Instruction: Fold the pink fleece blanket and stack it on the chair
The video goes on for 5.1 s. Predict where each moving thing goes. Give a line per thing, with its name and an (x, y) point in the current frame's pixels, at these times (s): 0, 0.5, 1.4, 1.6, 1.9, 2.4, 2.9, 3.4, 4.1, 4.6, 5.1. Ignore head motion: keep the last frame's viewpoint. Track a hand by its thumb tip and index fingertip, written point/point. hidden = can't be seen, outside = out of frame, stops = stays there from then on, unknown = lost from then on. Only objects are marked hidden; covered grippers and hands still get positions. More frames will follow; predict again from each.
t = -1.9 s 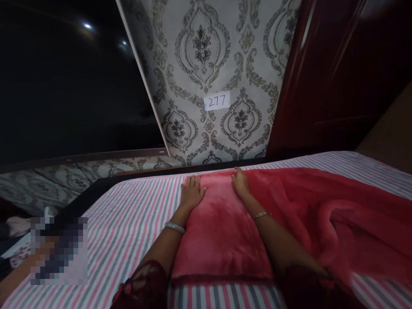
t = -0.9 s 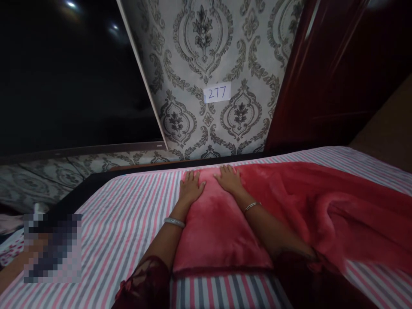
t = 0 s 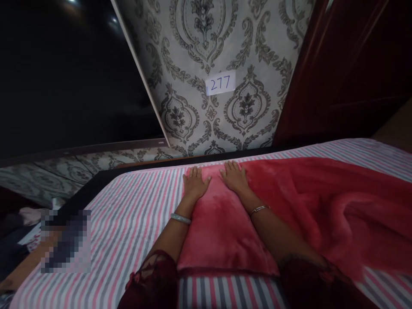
pink fleece blanket: (290, 210) (316, 211) (322, 217) (331, 225) (327, 220) (315, 219) (288, 208) (258, 216) (204, 230) (222, 235) (230, 232)
left hand: (209, 177)/(200, 168) (205, 183)/(200, 172) (199, 223)/(195, 203) (211, 235)/(210, 212) (203, 232)/(197, 209) (187, 252)/(190, 225) (194, 247)/(194, 234) (196, 247)/(194, 239) (76, 268)/(76, 263) (148, 265)/(146, 234) (178, 254)/(182, 232)
right hand: (221, 171)/(225, 163) (227, 167)/(229, 158) (237, 194)/(238, 181) unknown

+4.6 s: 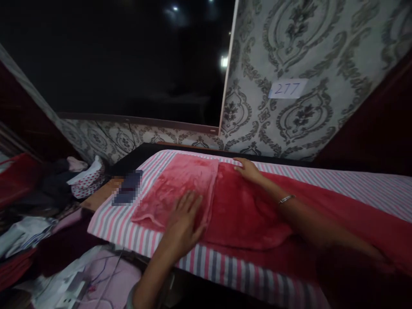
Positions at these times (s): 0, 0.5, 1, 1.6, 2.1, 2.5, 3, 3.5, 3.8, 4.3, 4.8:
pink fleece blanket: (264, 219) (274, 218) (253, 202) (258, 201) (268, 200) (296, 205) (308, 203) (319, 212) (336, 218) (290, 198) (310, 202)
left hand: (200, 220)/(199, 197) (226, 220)/(228, 205) (278, 223)/(287, 206) (271, 217)/(288, 208) (281, 237)/(294, 238) (403, 220)/(369, 217) outside outside outside outside outside
right hand: (235, 167)/(231, 160) (351, 205)/(340, 195) outside outside outside outside outside outside outside outside outside

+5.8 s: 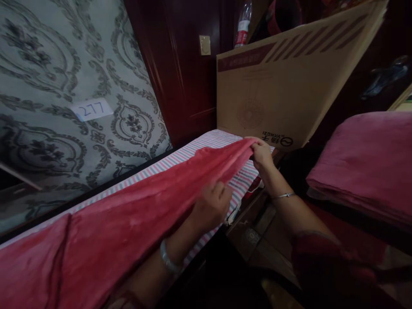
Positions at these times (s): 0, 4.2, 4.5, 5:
pink fleece blanket: (129, 227) (189, 187) (195, 181) (197, 185)
right hand: (247, 147)/(243, 141) (243, 162)/(241, 159) stops

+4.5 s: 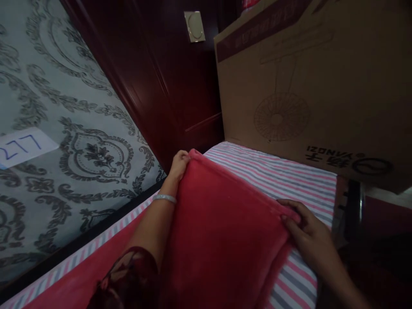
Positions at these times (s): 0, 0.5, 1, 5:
pink fleece blanket: (193, 253) (197, 261) (199, 268) outside
left hand: (195, 164)/(195, 164) (204, 165)/(201, 167) (204, 162)/(201, 165) unknown
right hand: (283, 214)/(278, 203) (280, 212)/(278, 203) (283, 211)/(281, 201) (209, 235)/(208, 209)

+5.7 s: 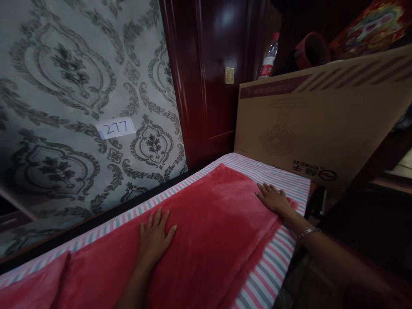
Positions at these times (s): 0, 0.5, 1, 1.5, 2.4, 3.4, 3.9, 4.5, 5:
pink fleece blanket: (171, 249) (181, 246) (190, 236) (191, 223) (192, 214) (192, 213) (192, 212) (190, 223) (187, 235)
left hand: (172, 225)/(168, 211) (171, 227)/(167, 213) (170, 230)/(165, 215) (170, 232)/(163, 215) (134, 211)/(135, 217) (131, 218)/(132, 225) (138, 214)/(137, 226) (137, 216)/(134, 226) (138, 214)/(133, 225)
right hand: (258, 192)/(258, 183) (192, 196)/(188, 189) (224, 172)/(224, 167) (222, 167)/(225, 170) (222, 168)/(223, 169) (224, 168)/(225, 170) (222, 163)/(222, 166) (224, 165)/(224, 167) (227, 168)/(228, 170)

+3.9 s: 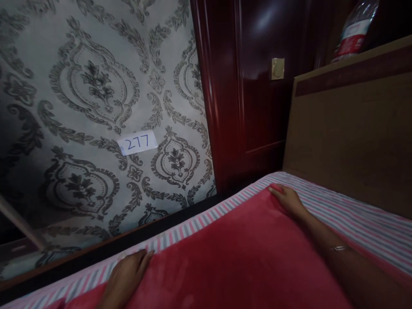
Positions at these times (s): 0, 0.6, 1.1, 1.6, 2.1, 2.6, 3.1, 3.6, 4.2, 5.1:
pink fleece blanket: (222, 266) (219, 284) outside outside outside outside outside outside outside outside
left hand: (150, 251)/(149, 266) (149, 252)/(145, 264) (151, 249)/(145, 261) (151, 249)/(145, 262) (152, 247)/(146, 258) (153, 253)/(148, 254) outside outside outside outside
right hand: (269, 188)/(268, 192) (271, 191)/(271, 193) (276, 196)/(278, 199) (277, 198)/(282, 202) (291, 198)/(295, 209) (325, 226)/(330, 225) (401, 270)/(411, 273) outside outside (365, 308)/(353, 267)

